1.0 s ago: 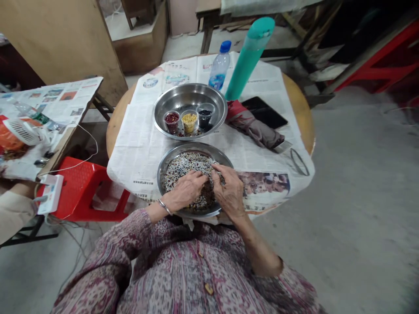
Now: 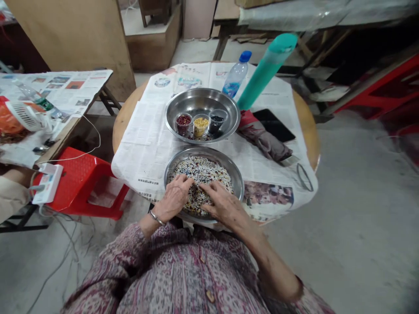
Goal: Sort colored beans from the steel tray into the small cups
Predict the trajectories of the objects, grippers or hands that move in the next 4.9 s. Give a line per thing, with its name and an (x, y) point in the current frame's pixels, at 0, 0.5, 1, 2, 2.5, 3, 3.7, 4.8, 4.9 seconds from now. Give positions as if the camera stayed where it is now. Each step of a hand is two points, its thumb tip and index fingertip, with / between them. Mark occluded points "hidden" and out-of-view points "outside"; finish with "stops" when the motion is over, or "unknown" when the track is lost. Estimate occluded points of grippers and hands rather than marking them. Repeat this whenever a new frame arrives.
left hand: (184, 188)/(193, 187) (184, 185)/(193, 175) (186, 188)/(191, 188) (187, 189)/(191, 188) (187, 190)/(192, 187) (184, 183)/(193, 178) (187, 181)/(193, 174) (192, 180)/(196, 173) (196, 180)/(201, 177)
right hand: (204, 202)/(198, 187) (197, 180)/(192, 176) (199, 187)/(189, 187) (202, 125)/(200, 126) (203, 132)/(200, 133) (196, 188)/(193, 190) (209, 175)/(201, 172) (216, 193)/(208, 186) (218, 193)/(209, 185)

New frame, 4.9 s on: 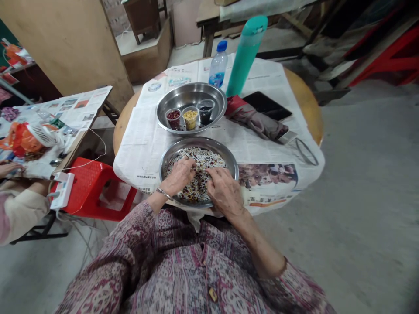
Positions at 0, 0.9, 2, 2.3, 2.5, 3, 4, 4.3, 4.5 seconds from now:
left hand: (191, 170)/(196, 168) (192, 180)/(190, 159) (196, 180)/(203, 180) (204, 177)/(209, 165) (200, 182)/(207, 175) (193, 165)/(192, 150) (213, 169)/(220, 165) (185, 160)/(192, 159) (186, 177)/(190, 176)
right hand: (212, 179)/(203, 173) (217, 178)/(206, 168) (219, 178)/(208, 166) (221, 180)/(210, 166) (219, 179)/(208, 169) (220, 179)/(208, 169) (223, 175)/(216, 163) (222, 175)/(215, 163) (215, 176)/(209, 167)

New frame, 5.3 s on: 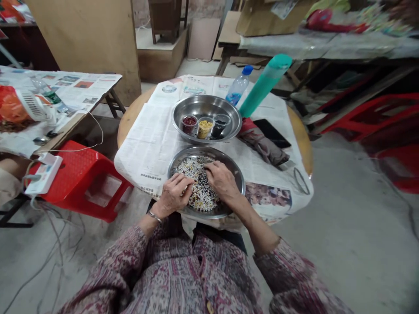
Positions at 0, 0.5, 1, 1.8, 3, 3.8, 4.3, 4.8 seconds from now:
right hand: (206, 170)/(200, 168) (199, 182)/(196, 180) (193, 201)/(188, 195) (204, 174)/(195, 176) (217, 124)/(216, 123) (201, 176)/(199, 179) (191, 171)/(189, 168) (208, 170)/(205, 166)

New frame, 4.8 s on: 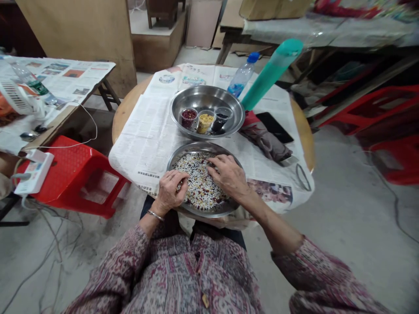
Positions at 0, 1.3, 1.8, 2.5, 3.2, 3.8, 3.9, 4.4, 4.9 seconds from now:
right hand: (208, 167)/(205, 163) (183, 178)/(177, 167) (215, 169)/(209, 165) (221, 184)/(217, 191) (209, 178)/(203, 169) (199, 174)/(188, 170) (202, 170)/(192, 165) (198, 190)/(195, 189) (203, 171)/(200, 173)

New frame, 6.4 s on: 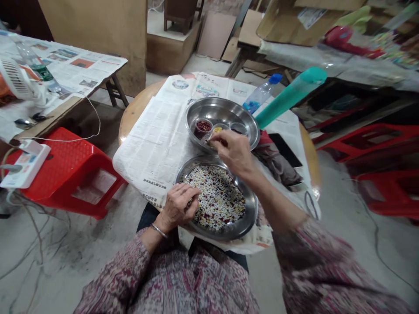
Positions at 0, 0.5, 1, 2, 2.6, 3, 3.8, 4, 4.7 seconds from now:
left hand: (197, 196)/(203, 195) (198, 194)/(202, 194) (206, 204)/(210, 190) (205, 193)/(214, 178) (209, 176)/(218, 165) (210, 178)/(216, 177) (201, 207)/(204, 195) (202, 211)/(207, 204) (209, 193)/(214, 185)
right hand: (213, 141)/(207, 142) (207, 194)/(203, 195) (207, 207)/(203, 200) (217, 194)/(213, 184) (220, 180)/(216, 172) (232, 184)/(221, 180) (221, 208)/(222, 198) (214, 210)/(211, 203) (216, 191)/(210, 184)

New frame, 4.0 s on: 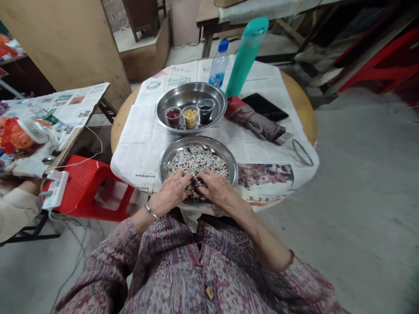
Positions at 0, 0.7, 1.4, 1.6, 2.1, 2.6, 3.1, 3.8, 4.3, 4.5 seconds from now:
left hand: (187, 189)/(191, 182) (191, 173)/(194, 164) (203, 188)/(208, 185) (191, 170)/(197, 171) (189, 186)/(194, 181) (200, 167)/(204, 167) (192, 169)/(190, 153) (207, 163)/(212, 154) (207, 173)/(210, 160) (214, 172)/(219, 157)
right hand: (200, 186)/(196, 181) (198, 169)/(193, 165) (214, 176)/(202, 171) (211, 175)/(202, 170) (204, 177)/(199, 177) (216, 174)/(205, 162) (210, 175)/(203, 167) (219, 173)/(207, 159) (224, 170)/(217, 153) (224, 169)/(217, 154)

